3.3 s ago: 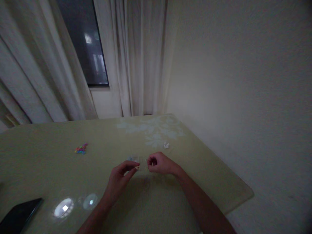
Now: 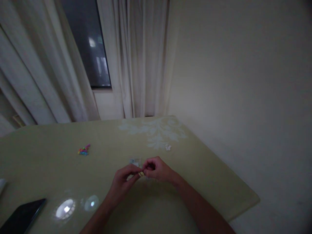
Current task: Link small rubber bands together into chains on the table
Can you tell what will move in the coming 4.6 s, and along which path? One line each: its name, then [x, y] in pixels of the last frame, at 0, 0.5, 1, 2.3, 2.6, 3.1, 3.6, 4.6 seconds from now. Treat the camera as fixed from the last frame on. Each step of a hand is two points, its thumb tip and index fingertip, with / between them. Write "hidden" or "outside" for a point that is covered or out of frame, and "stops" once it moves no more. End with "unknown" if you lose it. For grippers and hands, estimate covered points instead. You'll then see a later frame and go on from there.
bunch of yellow rubber bands: [141, 174] [138, 167] [142, 158] [138, 160] stops
left hand: [141, 174]/[143, 172] [138, 168]/[139, 163] [131, 164]/[129, 154] [126, 184]/[126, 187] [137, 175]/[138, 176] [142, 174]/[146, 173] [140, 170]/[140, 171] [141, 173]/[142, 173]
right hand: [142, 175]/[143, 173] [136, 171]/[137, 167] [144, 160]/[145, 160] [158, 170]/[158, 169] [159, 181]/[156, 181] [145, 176]/[146, 175] [152, 159]/[151, 160] [141, 171]/[142, 172]

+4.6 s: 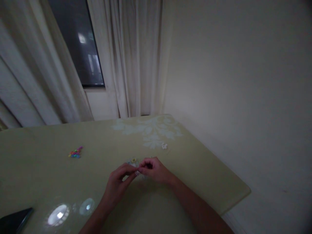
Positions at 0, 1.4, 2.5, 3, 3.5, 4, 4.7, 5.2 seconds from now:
bunch of pale pink rubber bands: [137, 173] [136, 172] [139, 177] [134, 170] [135, 169] [132, 168] hidden hidden
bunch of bright pink rubber bands: [142, 186] [142, 186] [142, 186] [142, 186] [142, 186] [142, 186] [142, 186] [134, 176]
left hand: [137, 173]/[138, 173] [136, 172]/[137, 171] [138, 177]/[140, 174] [135, 170]/[136, 170] [137, 169]/[138, 165] [129, 171]/[126, 157] [134, 172]/[135, 173] [136, 184]/[138, 188]
right hand: [137, 171]/[139, 172] [158, 161]/[158, 162] [141, 177]/[140, 176] [137, 170]/[137, 170] [135, 172]/[134, 172] [132, 169]/[134, 168] [147, 158]/[146, 158] [155, 165]/[153, 165]

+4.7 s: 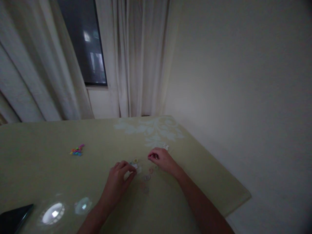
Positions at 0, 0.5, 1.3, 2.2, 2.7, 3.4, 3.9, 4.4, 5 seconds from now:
bunch of bright pink rubber bands: [143, 185] [136, 176] [124, 162] [131, 169] [132, 170] [132, 173] stops
bunch of purple rubber bands: [146, 178] [146, 178] [146, 178] [146, 178] [146, 178] [148, 171] [146, 169] [145, 173] [141, 172]
left hand: [136, 172]/[136, 173] [137, 184]/[138, 189] [126, 161]/[125, 162] [130, 167]/[132, 169] [132, 169]/[133, 170] [141, 189]/[143, 193] [139, 173]/[142, 173] [141, 175]/[146, 171] [137, 172]/[140, 170]
right hand: [148, 158]/[147, 158] [156, 166]/[153, 166] [145, 167]/[146, 166] [146, 166]/[145, 166] [146, 171]/[148, 171] [147, 173]/[146, 172] [146, 169]/[143, 167] [142, 174]/[139, 167] [153, 157]/[153, 156]

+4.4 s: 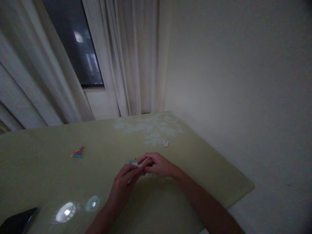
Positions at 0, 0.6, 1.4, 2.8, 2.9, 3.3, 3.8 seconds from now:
bunch of purple rubber bands: [144, 171] [140, 170] [131, 162] [132, 167] [132, 168] hidden hidden
left hand: [141, 173]/[145, 168] [137, 170]/[139, 168] [129, 163]/[129, 162] [133, 167]/[133, 167] [133, 167]/[133, 167] stops
right hand: [141, 172]/[139, 165] [153, 154]/[153, 153] [154, 155]/[153, 155] [152, 176]/[149, 174] [151, 176]/[148, 174] [151, 180]/[150, 178] [150, 180]/[150, 177]

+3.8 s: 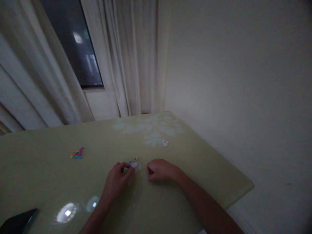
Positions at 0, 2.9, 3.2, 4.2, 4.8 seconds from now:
green rubber band: hidden [147, 176] [147, 175] [130, 163] hidden
right hand: [150, 179]/[150, 176] [150, 177]/[150, 175] [151, 176]/[150, 174] [133, 165]/[131, 164] [134, 169]/[133, 169]

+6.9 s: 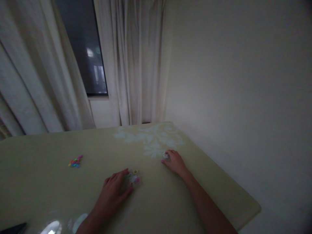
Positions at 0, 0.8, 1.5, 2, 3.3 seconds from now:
clear lid with white decoration: [166, 156] [163, 155] [142, 176] [139, 180] [141, 182]
left hand: [129, 186]/[130, 171] [132, 189]/[131, 171] [134, 192]/[133, 172] [135, 192]/[137, 175] [137, 193]/[136, 174]
right hand: [163, 161]/[165, 155] [161, 160]/[163, 152] [141, 186]/[141, 172] [142, 193]/[137, 178] [138, 198]/[137, 177]

